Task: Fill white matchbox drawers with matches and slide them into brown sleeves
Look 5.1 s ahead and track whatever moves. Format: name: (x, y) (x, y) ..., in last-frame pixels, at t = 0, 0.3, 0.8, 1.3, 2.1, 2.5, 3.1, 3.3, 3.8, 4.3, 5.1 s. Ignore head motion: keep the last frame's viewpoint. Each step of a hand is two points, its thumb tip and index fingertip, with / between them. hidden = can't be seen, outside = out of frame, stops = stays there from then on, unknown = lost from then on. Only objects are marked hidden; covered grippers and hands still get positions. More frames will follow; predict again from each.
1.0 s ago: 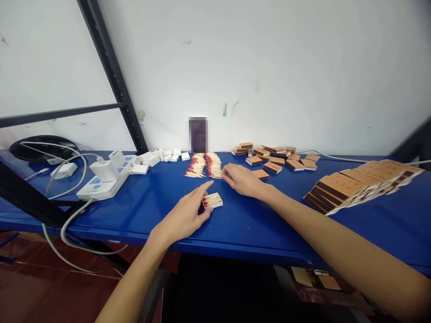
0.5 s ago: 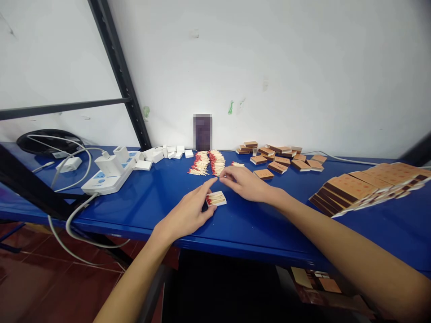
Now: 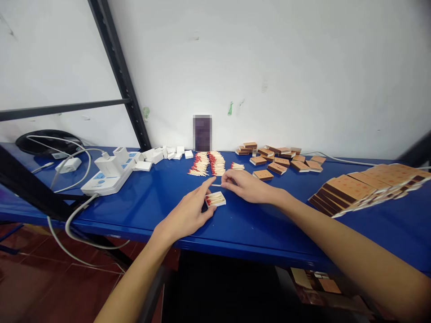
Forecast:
left hand: (215, 206)/(218, 177) (215, 206)/(219, 178) (215, 205)/(219, 178) (214, 205)/(217, 178) (214, 205)/(217, 178) (214, 204)/(217, 178) (214, 205)/(217, 178) (213, 204)/(217, 178) (214, 204)/(220, 191) (214, 204)/(221, 194) (214, 205)/(223, 196)
right hand: (223, 185)/(225, 189) (223, 179)/(222, 181) (226, 176)/(227, 178) (222, 181)/(222, 181) (222, 185)/(223, 187) (225, 174)/(226, 176) (223, 175)/(222, 176) (225, 172)/(225, 173) (225, 172)/(226, 174) (228, 176)/(227, 178) (228, 170)/(228, 173)

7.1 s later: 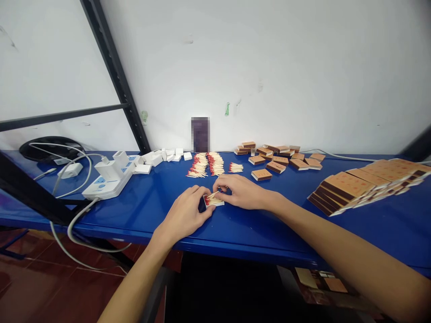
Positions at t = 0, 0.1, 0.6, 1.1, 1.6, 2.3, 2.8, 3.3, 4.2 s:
white matchbox drawer: (214, 201) (215, 201) (214, 201) (214, 201) (215, 200) (220, 205) (220, 208) hidden hidden
brown matchbox sleeve: (261, 175) (261, 175) (261, 175) (261, 175) (261, 175) (240, 206) (237, 207) (227, 213) (307, 202)
left hand: (213, 206)/(211, 201) (213, 206)/(211, 201) (214, 206)/(212, 201) (214, 206)/(214, 201) (214, 205)/(216, 197) (217, 211)/(222, 195) (219, 215)/(225, 203) (223, 225)/(230, 206) (224, 225)/(228, 209)
right hand: (217, 194)/(216, 195) (217, 194)/(217, 195) (216, 198)/(218, 198) (216, 196)/(220, 198) (225, 180)/(223, 182) (242, 208)/(238, 200) (235, 214)/(234, 202) (225, 220)/(225, 211) (312, 209)/(310, 211)

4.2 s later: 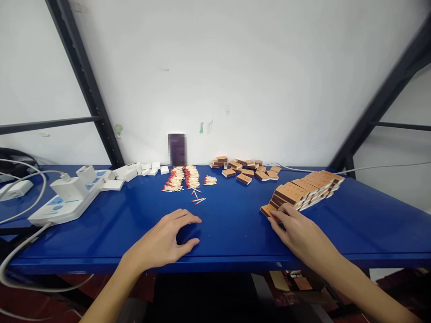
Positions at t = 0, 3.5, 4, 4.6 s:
white matchbox drawer: hidden hidden (126, 186) (171, 189)
left hand: (197, 240)/(201, 223) (131, 192)/(136, 184) (137, 205)/(142, 197) (169, 196)/(180, 183)

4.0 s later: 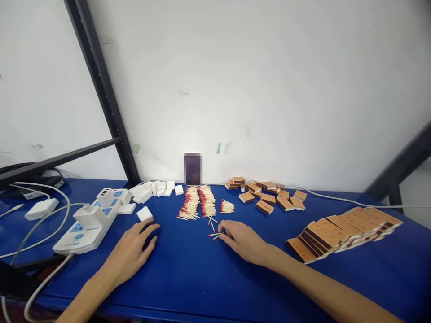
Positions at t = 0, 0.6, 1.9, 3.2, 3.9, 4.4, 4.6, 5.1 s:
white matchbox drawer: (144, 214) (191, 229) (212, 244) stops
red-tipped match: hidden hidden hidden hidden hidden (192, 233) (195, 232) (200, 227)
left hand: (154, 233)/(159, 222) (188, 233)/(199, 216) (209, 260)/(205, 244) (209, 233)/(212, 233) (214, 225)/(213, 222) (194, 226)/(188, 227) (192, 234)/(188, 233) (199, 226)/(195, 230)
right hand: (222, 234)/(221, 237) (224, 233)/(224, 237) (223, 226)/(219, 227) (222, 232)/(214, 232) (217, 229)/(215, 228) (217, 244)/(210, 241) (219, 249)/(209, 240) (219, 253)/(215, 252)

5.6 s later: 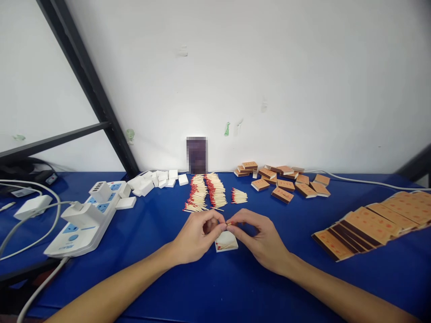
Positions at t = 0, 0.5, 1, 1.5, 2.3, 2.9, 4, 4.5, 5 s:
left hand: (228, 225)/(224, 231) (195, 211)/(196, 208) (193, 207)/(193, 209) (195, 207)/(195, 209) (199, 213)/(199, 209) (191, 215)/(189, 218) (219, 234)/(217, 234) (193, 210)/(190, 214) (220, 232)/(217, 233)
right hand: (229, 227)/(227, 229) (232, 236)/(226, 238) (235, 232)/(223, 229) (234, 229)/(224, 225) (236, 234)/(237, 237) (233, 252)/(227, 235) (229, 249)/(227, 234) stops

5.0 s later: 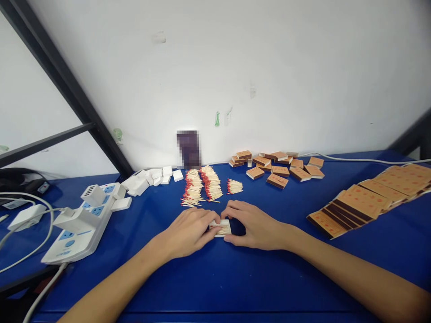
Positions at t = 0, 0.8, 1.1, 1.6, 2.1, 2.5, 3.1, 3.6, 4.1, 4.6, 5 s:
red-tipped match: hidden (207, 213) (209, 214) (213, 215) (218, 225) hidden hidden hidden hidden hidden hidden
left hand: (215, 224)/(214, 225) (189, 206)/(187, 211) (216, 223)/(215, 223) (207, 216)/(206, 219) (214, 226)/(215, 225) (189, 205)/(192, 206) (198, 216)/(199, 218) (194, 216)/(194, 220) (197, 203)/(196, 205) (208, 218)/(208, 220) (194, 206)/(190, 207)

